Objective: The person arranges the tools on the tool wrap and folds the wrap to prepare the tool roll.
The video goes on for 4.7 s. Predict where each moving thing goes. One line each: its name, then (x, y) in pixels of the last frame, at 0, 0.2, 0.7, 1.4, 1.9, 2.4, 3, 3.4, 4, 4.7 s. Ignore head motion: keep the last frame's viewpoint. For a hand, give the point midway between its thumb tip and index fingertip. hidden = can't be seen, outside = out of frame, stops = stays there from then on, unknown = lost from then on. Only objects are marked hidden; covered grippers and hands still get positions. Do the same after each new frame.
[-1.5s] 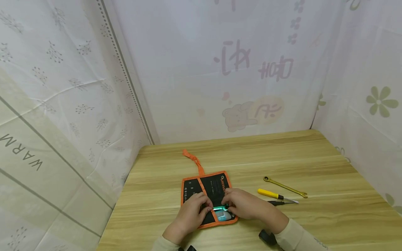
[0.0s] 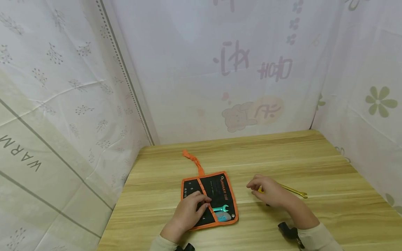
right hand: (245, 191) (249, 189) (257, 185) (275, 183) (281, 185) (284, 189) (285, 192) (283, 191) (283, 189) (280, 188)

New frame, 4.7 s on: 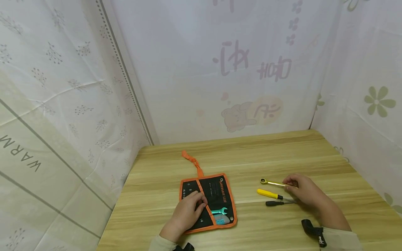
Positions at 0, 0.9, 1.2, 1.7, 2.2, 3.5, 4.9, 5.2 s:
gold wrench: (283, 185) (271, 184) (263, 184) (253, 186) (246, 189) (230, 196) (220, 198) (220, 198)
right hand: (279, 188) (268, 186) (261, 187) (252, 189) (247, 191) (230, 197) (221, 198) (220, 198)

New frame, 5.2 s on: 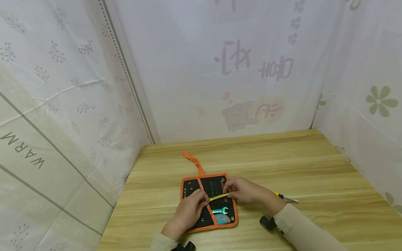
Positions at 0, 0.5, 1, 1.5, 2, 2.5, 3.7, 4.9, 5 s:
right hand: (221, 196) (214, 201) (222, 201) (228, 200) (227, 201) (220, 203) (215, 205) (231, 198) (234, 197)

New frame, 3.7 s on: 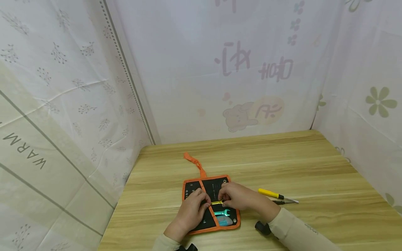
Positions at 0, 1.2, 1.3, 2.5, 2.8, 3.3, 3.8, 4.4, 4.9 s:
yellow-handled screwdriver: (276, 195) (276, 195) (276, 195) (276, 195) (276, 195) (280, 194) (280, 192) (278, 193) (263, 186)
right hand: (216, 206) (231, 198) (234, 198) (266, 189) (273, 189) (274, 193) (273, 195) (273, 195) (260, 190)

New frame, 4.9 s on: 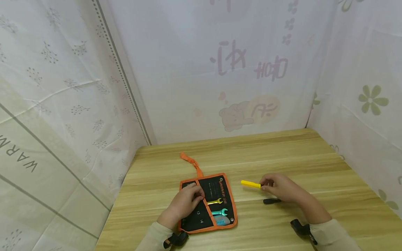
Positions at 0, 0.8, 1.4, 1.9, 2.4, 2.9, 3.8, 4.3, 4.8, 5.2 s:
yellow-handled screwdriver: (259, 185) (239, 186) (230, 186) (225, 188) (221, 191) (218, 191) (213, 194) stops
right hand: (256, 189) (237, 188) (229, 187) (223, 189) (219, 191) (216, 193) (211, 196) (220, 195) (225, 193) (226, 192)

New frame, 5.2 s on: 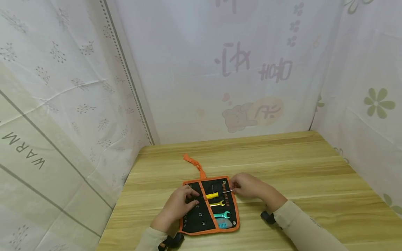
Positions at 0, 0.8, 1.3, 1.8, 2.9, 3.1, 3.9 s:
right hand: (228, 193) (222, 193) (217, 196) (213, 197) (213, 197) (215, 195) (242, 192)

